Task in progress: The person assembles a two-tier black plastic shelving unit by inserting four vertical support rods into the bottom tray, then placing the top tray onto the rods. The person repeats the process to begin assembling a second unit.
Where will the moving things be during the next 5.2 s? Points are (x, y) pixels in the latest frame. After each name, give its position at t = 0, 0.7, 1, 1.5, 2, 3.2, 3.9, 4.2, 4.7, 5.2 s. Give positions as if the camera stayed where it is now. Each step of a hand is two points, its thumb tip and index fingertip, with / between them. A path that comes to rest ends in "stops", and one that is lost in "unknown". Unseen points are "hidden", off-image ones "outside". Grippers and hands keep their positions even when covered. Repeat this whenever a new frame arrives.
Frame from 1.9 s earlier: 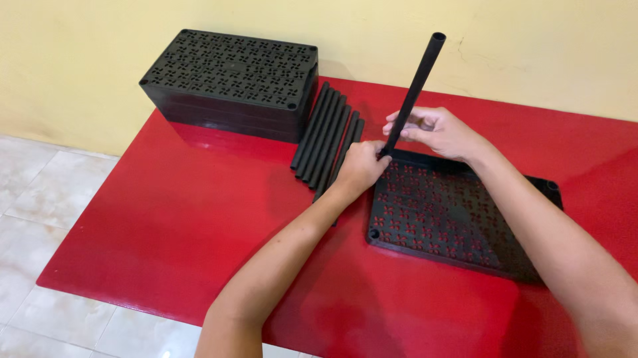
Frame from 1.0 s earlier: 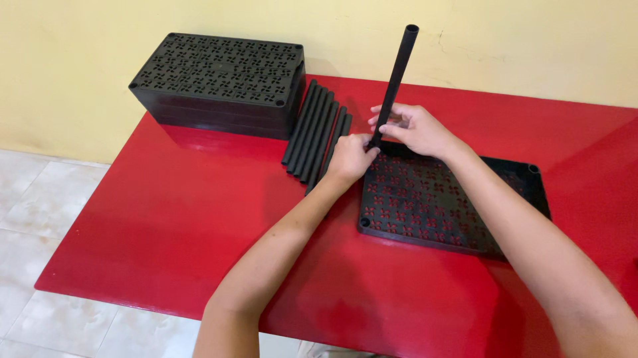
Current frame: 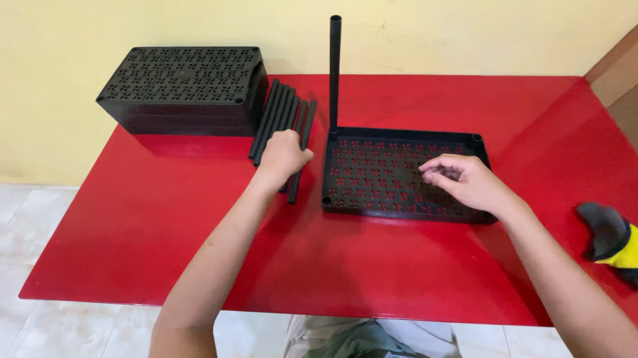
black plastic rod: (297, 134) (388, 137) (467, 64) (502, 60) (524, 65) (510, 63) (515, 66) (515, 66) (519, 63) (513, 65)
left hand: (306, 153)/(295, 150) (376, 156)/(381, 148) (466, 100)/(477, 67) (490, 92)/(503, 67) (505, 99)/(509, 83) (495, 102)/(503, 93) (498, 104)/(506, 87) (485, 120)/(491, 112) (491, 119)/(488, 108) (483, 121)/(481, 118)
right hand: (431, 177)/(422, 172) (493, 158)/(493, 151) (492, 147)/(496, 133) (479, 147)/(483, 127) (482, 148)/(484, 129) stops

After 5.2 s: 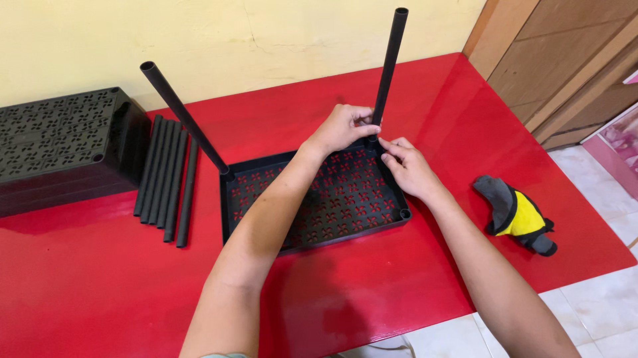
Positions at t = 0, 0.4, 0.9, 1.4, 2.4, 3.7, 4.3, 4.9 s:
black plastic rod: (387, 75) (387, 74) (384, 70) (387, 80) (393, 78) (253, 169) stops
black plastic rod: (187, 193) (187, 193) (187, 193) (187, 193) (187, 193) (179, 194) (185, 184) (173, 137)
left hand: (375, 131)/(374, 127) (400, 87)/(396, 95) (406, 86)/(382, 106) (398, 86)/(396, 109) (406, 87)/(396, 113) (193, 240)/(170, 238) (193, 227)/(186, 235) (202, 231)/(186, 210)
right hand: (383, 156)/(378, 139) (384, 157)/(379, 141) (385, 159)/(379, 142) (388, 159)/(384, 153) (389, 161)/(384, 148) (189, 201)/(182, 195) (181, 191)/(192, 173) (169, 167)/(159, 135)

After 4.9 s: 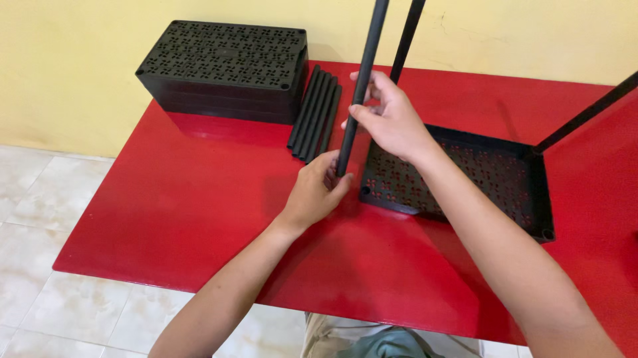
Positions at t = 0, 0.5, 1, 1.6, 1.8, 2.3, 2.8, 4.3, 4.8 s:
black plastic rod: (362, 84) (404, 116) (390, 134) (391, 126) (383, 129) (387, 126) (388, 135) (393, 137) (388, 139)
black perforated plastic tray: (460, 180) (458, 176) (453, 180) (451, 179) (449, 177) (454, 177) (453, 175) (450, 168) (449, 173)
left hand: (351, 176)/(343, 153) (362, 199)/(367, 177) (362, 202)/(352, 193) (361, 197)/(359, 183) (362, 198)/(357, 188) (362, 199)/(361, 188) (362, 199)/(360, 188) (368, 208)/(372, 181) (367, 208)/(372, 181)
right hand: (354, 110)/(353, 79) (383, 132)/(390, 140) (370, 154)/(387, 166) (363, 143)/(386, 158) (353, 138)/(373, 161) (362, 143)/(387, 157) (358, 142)/(377, 163) (396, 142)/(377, 156) (406, 140)/(385, 166)

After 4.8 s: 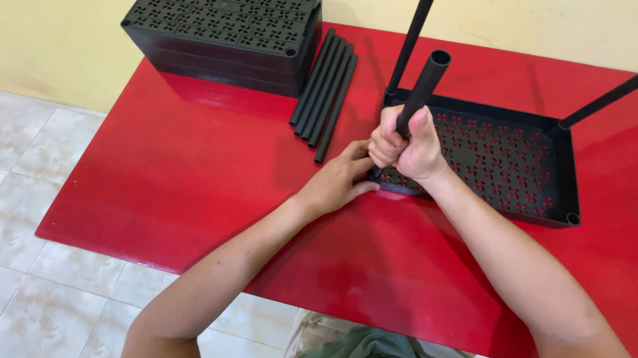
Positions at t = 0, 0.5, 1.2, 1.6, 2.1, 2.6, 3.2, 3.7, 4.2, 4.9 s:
black plastic rod: (337, 108) (337, 108) (337, 108) (337, 108) (337, 108) (337, 108) (337, 108) (337, 108) (337, 108) (320, 109)
black perforated plastic tray: (473, 158) (475, 161) (476, 167) (474, 147) (478, 155) (475, 154) (479, 160) (483, 160) (489, 166) (506, 168)
left hand: (376, 189)/(385, 160) (390, 144)/(396, 111) (415, 104)/(400, 130) (441, 105)/(435, 110) (426, 103)/(404, 124) (431, 100)/(424, 115) (427, 92)/(412, 109) (384, 144)/(384, 126) (334, 148)/(328, 138) (315, 176)/(321, 172)
right hand: (431, 116)/(402, 145) (393, 182)/(393, 158) (394, 203)/(386, 192) (404, 195)/(392, 189) (399, 192)/(390, 183) (398, 189)/(390, 183) (396, 185)/(390, 176) (397, 186)/(393, 173) (395, 184)/(397, 171) (406, 200)/(404, 188)

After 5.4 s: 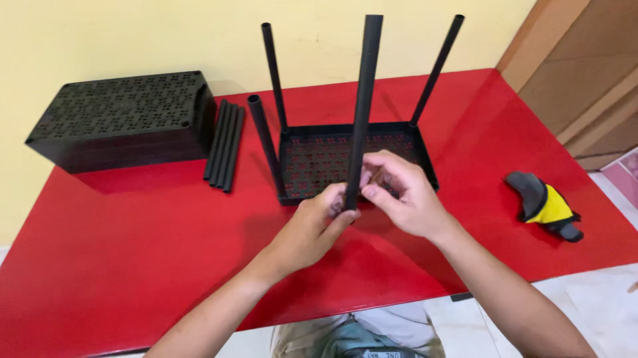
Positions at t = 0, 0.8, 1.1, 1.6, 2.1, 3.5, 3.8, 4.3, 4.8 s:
black plastic rod: (362, 114) (486, 112) (484, 111) (479, 120) (478, 122) (485, 120) (483, 125) (482, 121) (480, 126)
left hand: (353, 216)/(357, 188) (443, 182)/(443, 171) (441, 181)/(438, 170) (439, 185)/(441, 168) (436, 193)/(440, 178) (436, 190)/(437, 181) stops
right hand: (365, 186)/(358, 164) (462, 155)/(458, 132) (455, 157)/(453, 150) (454, 162)/(448, 151) (463, 156)/(462, 140) (470, 124)/(480, 153) (468, 125)/(474, 156) (466, 138)/(480, 157) (462, 128)/(470, 158)

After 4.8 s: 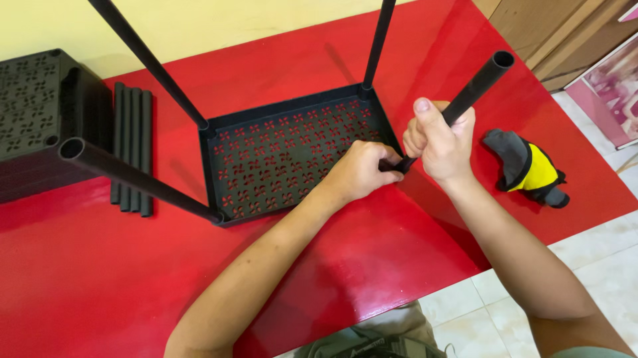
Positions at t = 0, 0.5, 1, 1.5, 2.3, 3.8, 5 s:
black plastic rod: (454, 112) (447, 113) (450, 115) (455, 121) hidden hidden (418, 187)
black perforated plastic tray: (301, 154) (294, 154) (298, 156) (301, 170) (294, 170) stops
black perforated plastic tray: (22, 104) (22, 104) (22, 104) (22, 104) (22, 104) outside outside
left hand: (398, 178)/(397, 165) (382, 186)/(386, 171) (299, 210)/(304, 201) (270, 242)/(277, 223) (3, 286)/outside outside (36, 151)/outside
right hand: (426, 103)/(438, 141) (423, 108)/(434, 137) (422, 113)/(424, 123) (485, 99)/(492, 89) (141, 274)/(117, 264) (26, 196)/outside (418, 93)/(458, 15)

